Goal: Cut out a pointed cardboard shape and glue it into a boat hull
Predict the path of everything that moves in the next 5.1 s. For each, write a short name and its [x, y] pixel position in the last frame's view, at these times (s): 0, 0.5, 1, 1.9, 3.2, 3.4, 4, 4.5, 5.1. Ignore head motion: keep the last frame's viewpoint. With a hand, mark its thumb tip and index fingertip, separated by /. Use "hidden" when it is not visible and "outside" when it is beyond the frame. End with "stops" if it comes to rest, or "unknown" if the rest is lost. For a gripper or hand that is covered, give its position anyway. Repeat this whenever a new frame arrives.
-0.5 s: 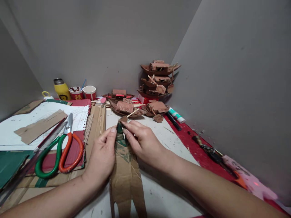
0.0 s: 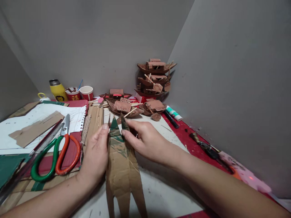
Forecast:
pointed cardboard hull cutout: [121, 168] [124, 169] [123, 166] [123, 162] [120, 154] [122, 159] [126, 164] [125, 168] [128, 164]
left hand: [111, 124]/[122, 124] [122, 136]/[119, 127] [119, 136]/[116, 125] [117, 133]/[112, 122] [118, 138]/[117, 133] [121, 140]/[120, 133] [114, 122]/[113, 121] [117, 126]/[116, 121] [122, 125]/[119, 121]
right hand: [124, 131]/[123, 135] [126, 140]/[125, 144] [129, 141]/[123, 145] [127, 139]/[129, 143] [127, 139]/[120, 140] [124, 131]/[122, 132] [121, 126]/[123, 124] [121, 129]/[122, 129] [123, 123]/[126, 128]

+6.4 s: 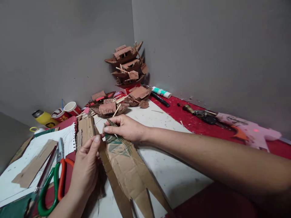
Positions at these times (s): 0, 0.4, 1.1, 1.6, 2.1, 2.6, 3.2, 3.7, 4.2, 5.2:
pointed cardboard hull cutout: [125, 170] [124, 174] [125, 176] [121, 172] [118, 169] [116, 171] [121, 175] [121, 180] [122, 181] [107, 161]
left hand: [101, 138]/[104, 132] [107, 142]/[112, 142] [107, 143]/[113, 141] [110, 143]/[110, 137] [105, 145]/[104, 146] [104, 145]/[102, 141] [103, 145]/[101, 145] [102, 143]/[102, 145] [104, 148]/[106, 150] [89, 134]/[93, 127]
right hand: [100, 134]/[106, 134] [104, 132]/[107, 137] [104, 135]/[108, 140] [102, 136]/[102, 139] [114, 142]/[114, 147] [114, 142]/[115, 143] [112, 147]/[118, 150] [108, 150]/[115, 151] [112, 147]/[115, 151] [107, 133]/[103, 136]

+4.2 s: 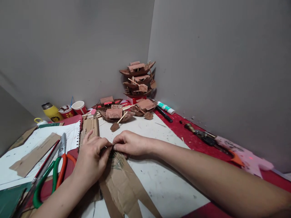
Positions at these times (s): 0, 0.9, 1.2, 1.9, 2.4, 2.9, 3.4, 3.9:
pointed cardboard hull cutout: [123, 183] [110, 161] [115, 166] [119, 171] [119, 175] [118, 174] [119, 176] [121, 180]
left hand: [110, 148]/[111, 151] [98, 131]/[101, 126] unknown
right hand: [116, 149]/[119, 153] [114, 134]/[110, 136] [113, 134]/[108, 134] [111, 136]/[109, 138] [109, 133]/[105, 135] [111, 129]/[104, 133] [115, 122]/[106, 136] [114, 128]/[113, 136]

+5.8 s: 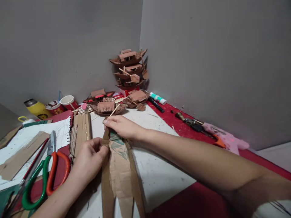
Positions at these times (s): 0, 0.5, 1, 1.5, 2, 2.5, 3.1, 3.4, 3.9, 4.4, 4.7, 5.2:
pointed cardboard hull cutout: [121, 169] [109, 151] [109, 150] [108, 150] [108, 150] [107, 160] [118, 171] [122, 171] [125, 166] [129, 172] [130, 171] [132, 183]
left hand: [111, 146]/[110, 150] [98, 133]/[96, 133] [103, 138]/[103, 130] [101, 135]/[102, 132] [98, 134]/[100, 134] [107, 142]/[103, 150] [112, 157]/[107, 168] [114, 158]/[113, 167] [112, 157]/[109, 166] [113, 163]/[114, 169] [113, 164]/[113, 172] [116, 170]/[119, 175]
right hand: [103, 121]/[106, 128] [103, 136]/[102, 134] [105, 133]/[100, 130] [104, 131]/[102, 130] [104, 131]/[100, 129] [109, 111]/[107, 97] [123, 150]/[121, 151] [121, 155]/[121, 156] [127, 148]/[125, 150] [126, 153]/[128, 156] [131, 155]/[133, 156] [128, 165]/[128, 168]

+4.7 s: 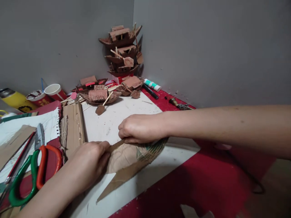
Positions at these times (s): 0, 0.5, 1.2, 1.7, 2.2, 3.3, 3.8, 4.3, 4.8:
pointed cardboard hull cutout: [125, 157] [127, 168] [131, 163] [132, 164] [126, 156] [128, 145] [128, 147] [127, 142] [125, 143]
left hand: [107, 152]/[107, 160] [110, 157]/[114, 162] [113, 155]/[118, 161] [111, 159]/[117, 163] [113, 149]/[113, 154] unknown
right hand: [125, 142]/[128, 143] [122, 152]/[123, 154] [136, 145]/[138, 148] [136, 147]/[137, 149] [146, 169]/[149, 164] [141, 154]/[142, 159] [145, 152]/[149, 158] [148, 148]/[149, 152] [132, 162]/[136, 165]

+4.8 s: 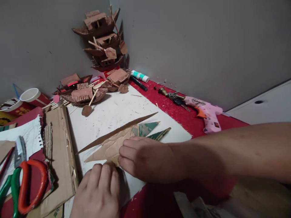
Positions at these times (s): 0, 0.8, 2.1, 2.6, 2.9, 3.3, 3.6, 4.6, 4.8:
pointed cardboard hull cutout: [115, 146] [109, 142] [116, 145] [117, 144] [116, 143] [96, 135] [98, 151] [125, 185] [127, 183]
left hand: [107, 182]/[115, 171] [111, 156]/[112, 167] [115, 157]/[113, 167] [115, 161]/[115, 167] [110, 163]/[112, 165] [93, 166]/[102, 153] [105, 198]/[114, 187] [106, 150]/[111, 137] [106, 139]/[112, 128]
right hand: [124, 165]/[128, 167] [117, 156]/[120, 158] [135, 151]/[135, 151] [134, 147]/[132, 147] [132, 147]/[131, 144] [133, 141]/[125, 132] [113, 130]/[106, 121] [112, 140]/[111, 137] [112, 134]/[112, 133]

